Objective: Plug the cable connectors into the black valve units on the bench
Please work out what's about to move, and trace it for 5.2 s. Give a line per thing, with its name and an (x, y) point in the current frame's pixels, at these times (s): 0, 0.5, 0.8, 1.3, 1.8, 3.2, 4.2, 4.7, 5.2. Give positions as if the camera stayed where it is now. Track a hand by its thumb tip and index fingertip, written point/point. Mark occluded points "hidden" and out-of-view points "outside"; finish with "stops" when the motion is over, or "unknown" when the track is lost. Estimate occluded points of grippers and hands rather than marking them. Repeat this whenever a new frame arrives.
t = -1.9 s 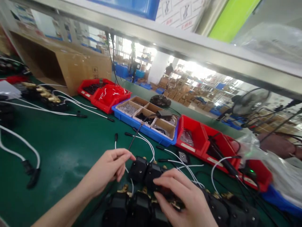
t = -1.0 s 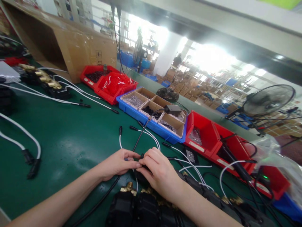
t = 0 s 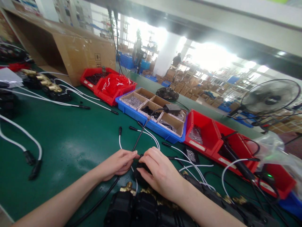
left hand: (140, 152)/(137, 162) (141, 163)/(143, 164) (139, 163)/(142, 162) (139, 163)/(143, 162) (140, 165)/(142, 161) (143, 174)/(142, 165) unknown

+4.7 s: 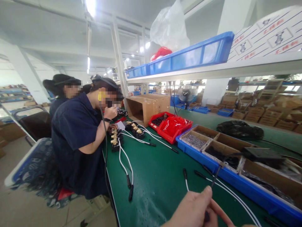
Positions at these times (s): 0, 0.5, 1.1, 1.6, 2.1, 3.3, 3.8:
left hand: (211, 185)/(232, 223) (247, 216)/outside outside outside unknown

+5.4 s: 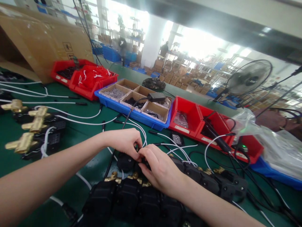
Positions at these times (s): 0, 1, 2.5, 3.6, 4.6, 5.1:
small black connector: hidden (155, 168) (157, 156) stops
right hand: (142, 162)/(138, 160) (156, 170)/(160, 177) (155, 166)/(159, 168) (156, 165)/(158, 170) (154, 165)/(157, 166) (154, 166)/(157, 168)

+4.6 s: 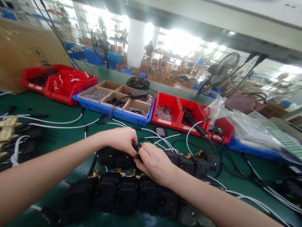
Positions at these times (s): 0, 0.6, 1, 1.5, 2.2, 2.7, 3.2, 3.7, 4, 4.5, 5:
small black connector: hidden hidden hidden hidden hidden (156, 152) (160, 152) (151, 150) stops
left hand: (134, 155)/(131, 154) (135, 155)/(132, 154) (134, 156)/(132, 154) (144, 149)/(136, 148) (160, 126)/(158, 156) (169, 140)/(160, 160) (169, 142)/(156, 158) (151, 156)/(147, 149) (151, 160)/(149, 151) (152, 157)/(149, 155) (151, 157)/(148, 155)
right hand: (135, 158)/(138, 158) (134, 158)/(138, 160) (133, 158)/(138, 160) (145, 149)/(147, 146) (150, 160)/(149, 162) (161, 153)/(162, 157) (159, 154)/(161, 154) (150, 160)/(152, 161) (149, 157)/(154, 160) (152, 159)/(153, 158) (151, 160)/(152, 158)

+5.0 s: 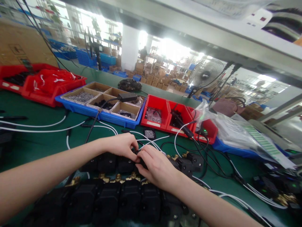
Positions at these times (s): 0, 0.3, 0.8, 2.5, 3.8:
left hand: (137, 161)/(135, 159) (135, 161)/(135, 158) (148, 136)/(144, 147) (166, 148)/(159, 160) (152, 166)/(151, 162)
right hand: (137, 164)/(138, 162) (136, 163)/(138, 163) (146, 152)/(145, 149) (135, 142)/(130, 144) (153, 166)/(153, 168)

